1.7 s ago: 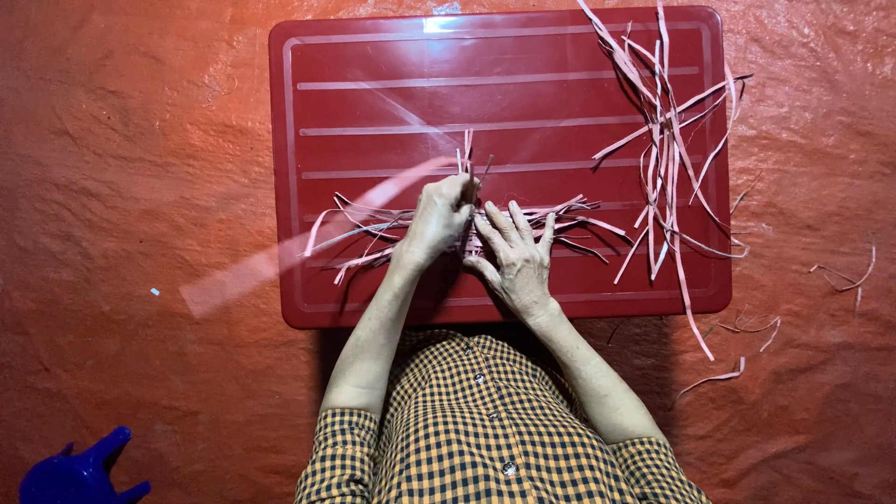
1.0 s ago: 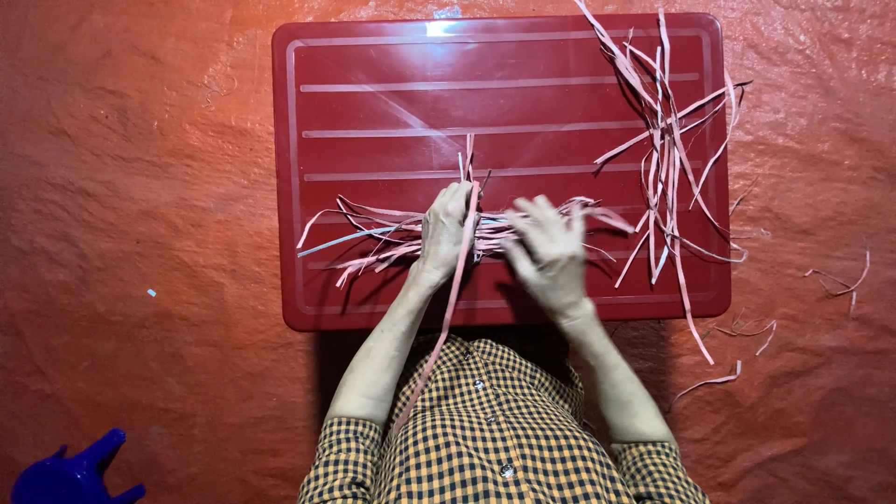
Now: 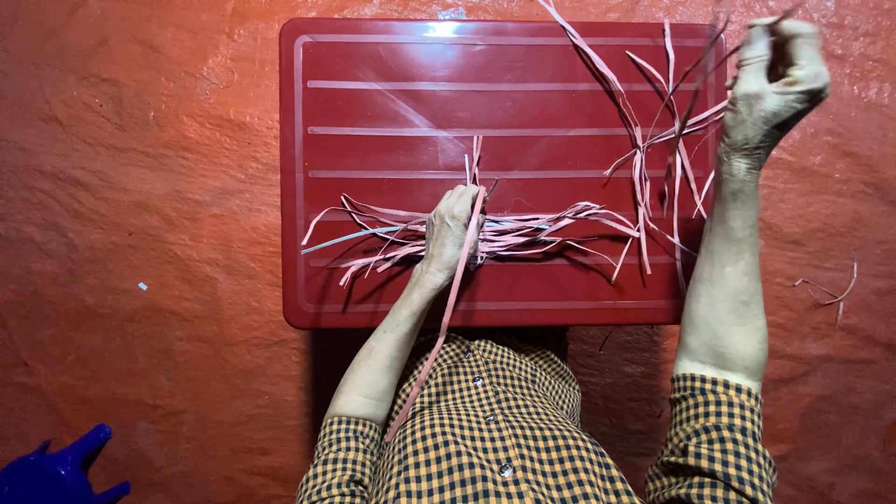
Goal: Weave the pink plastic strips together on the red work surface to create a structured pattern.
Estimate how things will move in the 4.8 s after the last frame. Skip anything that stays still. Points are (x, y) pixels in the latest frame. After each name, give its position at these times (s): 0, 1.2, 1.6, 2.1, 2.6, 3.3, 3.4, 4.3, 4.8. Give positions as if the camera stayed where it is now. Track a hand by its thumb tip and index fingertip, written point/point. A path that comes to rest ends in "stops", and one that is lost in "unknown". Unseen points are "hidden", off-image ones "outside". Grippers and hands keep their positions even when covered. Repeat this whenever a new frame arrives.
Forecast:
single pink plastic strip: (722, 59) (511, 168) (469, 194) (475, 199) (475, 201) (476, 206) (475, 207) hidden hidden
left hand: (480, 213)/(481, 202) (480, 217)/(483, 205) (476, 217)/(484, 200) (483, 213)/(462, 170) (478, 213)/(471, 182) (483, 213)/(471, 209) (479, 216)/(471, 203) (476, 237)/(456, 196) (476, 239)/(464, 203)
right hand: (761, 19)/(754, 35) (531, 171)/(517, 160) (503, 200)/(502, 205) (498, 198)/(497, 203) (497, 199)/(494, 199) (493, 208)/(497, 208) (493, 203)/(500, 208) (486, 233)/(490, 206) (485, 233)/(489, 206)

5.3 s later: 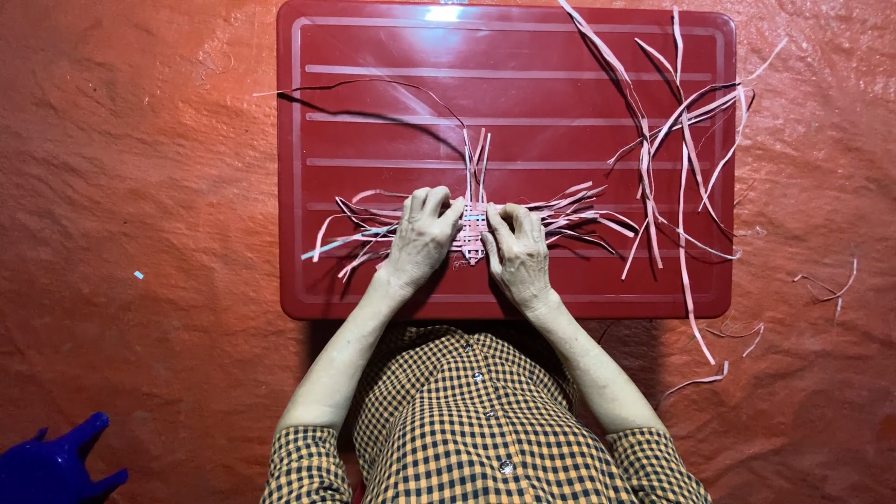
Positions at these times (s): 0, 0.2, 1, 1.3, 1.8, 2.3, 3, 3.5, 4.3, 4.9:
woven pink strip piece: (472, 228) (471, 230) (474, 231) (475, 233) (471, 229) (474, 222) (481, 220) (492, 217) stops
left hand: (460, 224)/(462, 203) (460, 215)/(463, 200) (467, 228)/(493, 199) (466, 230)/(492, 200) (464, 226)/(480, 188) (466, 222)/(483, 186) (467, 230)/(466, 190) (465, 214)/(461, 218) (468, 221)/(482, 209) (478, 220)/(487, 209)
right hand: (483, 232)/(487, 206) (482, 233)/(486, 207) (484, 235)/(486, 209) (483, 237)/(486, 211) (481, 227)/(478, 204) (462, 277)/(465, 239) (487, 249)/(496, 237) (502, 243)/(508, 220) (501, 243)/(514, 202) (500, 188)/(512, 180)

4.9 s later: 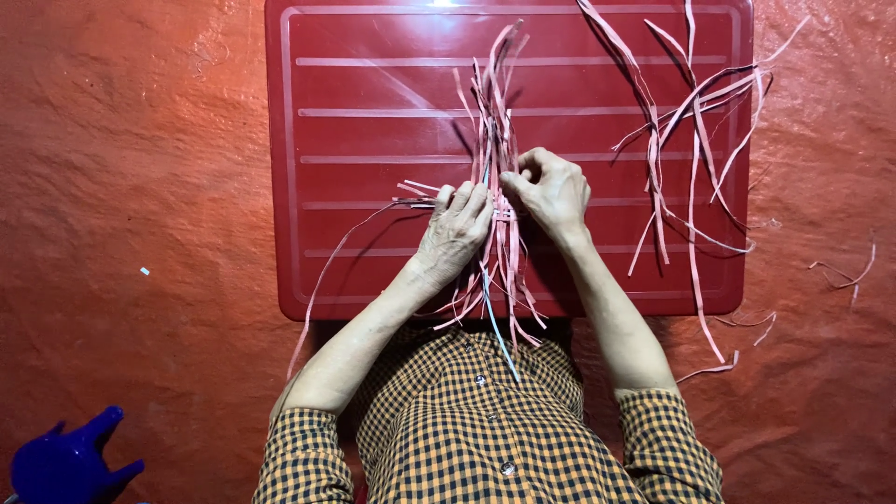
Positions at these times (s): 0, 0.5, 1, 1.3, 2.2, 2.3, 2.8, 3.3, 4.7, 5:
left hand: (482, 211)/(491, 200) (483, 207)/(497, 187) (487, 209)/(505, 188) (477, 217)/(506, 190) (491, 213)/(504, 198) (493, 211)/(507, 199) (492, 205)/(506, 199) (494, 210)/(513, 197) (500, 215)/(518, 197) (499, 218)/(518, 200)
right hand: (505, 178)/(518, 169) (517, 166)/(520, 158) (520, 203)/(523, 186) (520, 207)/(519, 195) (517, 207)/(521, 199) (519, 201)/(523, 189) (526, 164)/(530, 168) (526, 167)/(530, 172) (525, 189)/(524, 180) (525, 202)/(526, 200)

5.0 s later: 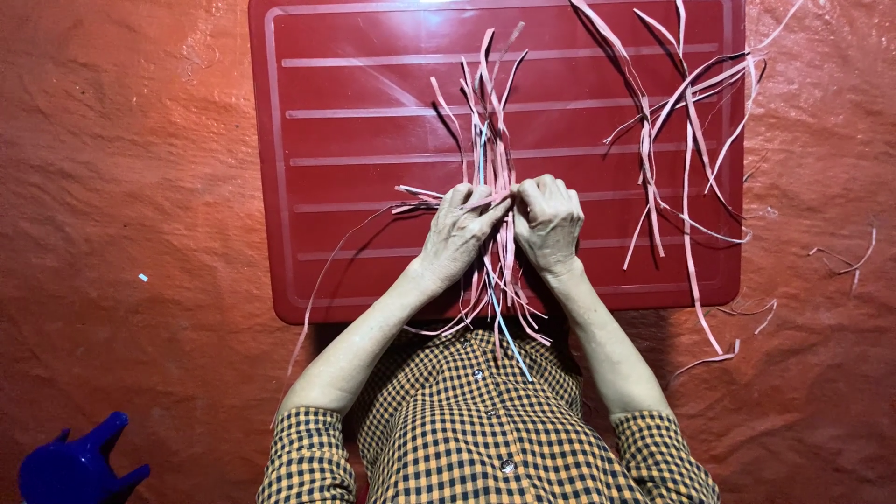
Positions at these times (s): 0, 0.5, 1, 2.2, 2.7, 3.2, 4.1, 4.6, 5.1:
left hand: (492, 216)/(511, 198) (482, 215)/(504, 198) (482, 216)/(507, 191) (490, 219)/(508, 203) (485, 225)/(519, 211) (472, 220)/(498, 190) (482, 213)/(504, 189) (515, 187)/(511, 177) (516, 170)/(513, 145)
right hand: (519, 199)/(519, 198) (520, 210)/(506, 195) (534, 219)/(521, 190) (524, 192)/(520, 174) (524, 185)/(522, 172) (520, 183)/(527, 183) (531, 187)/(546, 174) (530, 188)/(543, 182) (532, 189)/(545, 183)

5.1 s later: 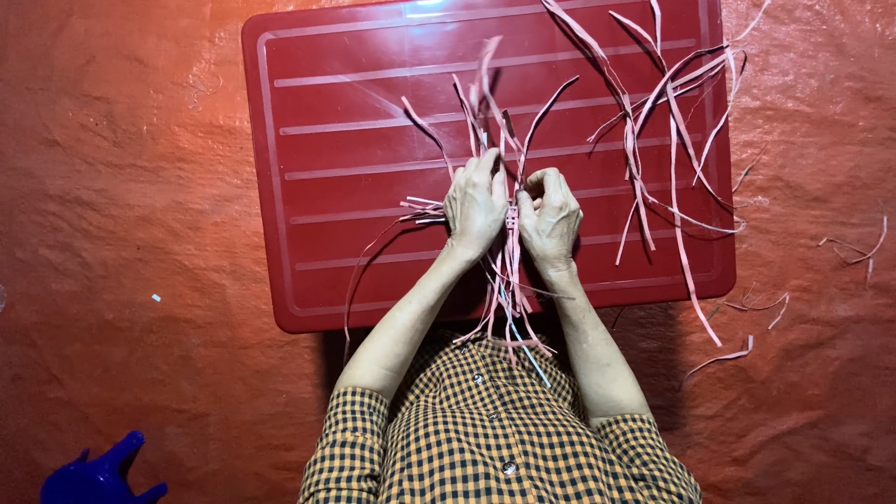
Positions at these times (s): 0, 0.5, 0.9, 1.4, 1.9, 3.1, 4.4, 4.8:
left hand: (502, 176)/(499, 153) (505, 177)/(494, 169) (501, 169)/(502, 169) (497, 169)/(510, 161) (511, 169)/(506, 158) (513, 169)/(509, 167) (524, 186)/(518, 170) (516, 193)/(516, 172)

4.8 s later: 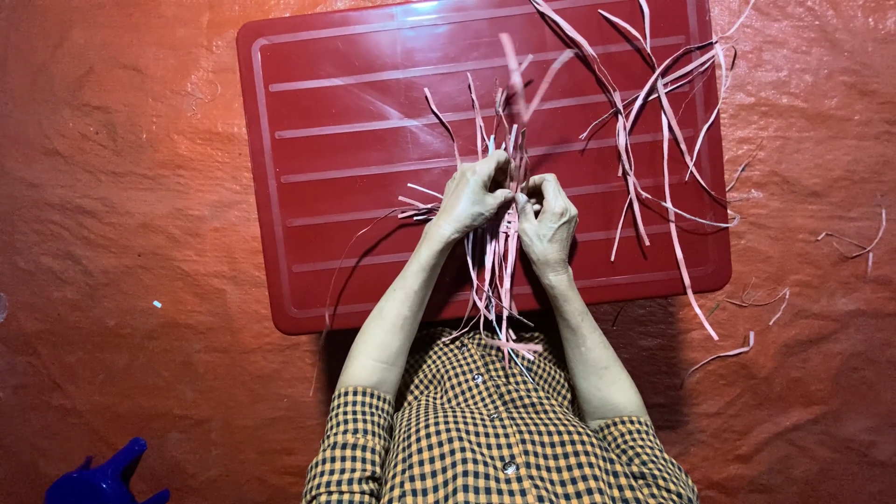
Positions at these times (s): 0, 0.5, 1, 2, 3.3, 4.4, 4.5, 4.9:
left hand: (512, 195)/(511, 174) (511, 203)/(512, 196) (509, 202)/(503, 203) (515, 199)/(515, 209) (522, 207)/(512, 215) (515, 204)/(513, 214) stops
right hand: (519, 195)/(526, 192) (521, 194)/(526, 195) (525, 198)/(531, 195) (524, 211)/(519, 204) (523, 201)/(529, 184) (522, 201)/(528, 209) (523, 200)/(532, 209) (524, 207)/(524, 199)

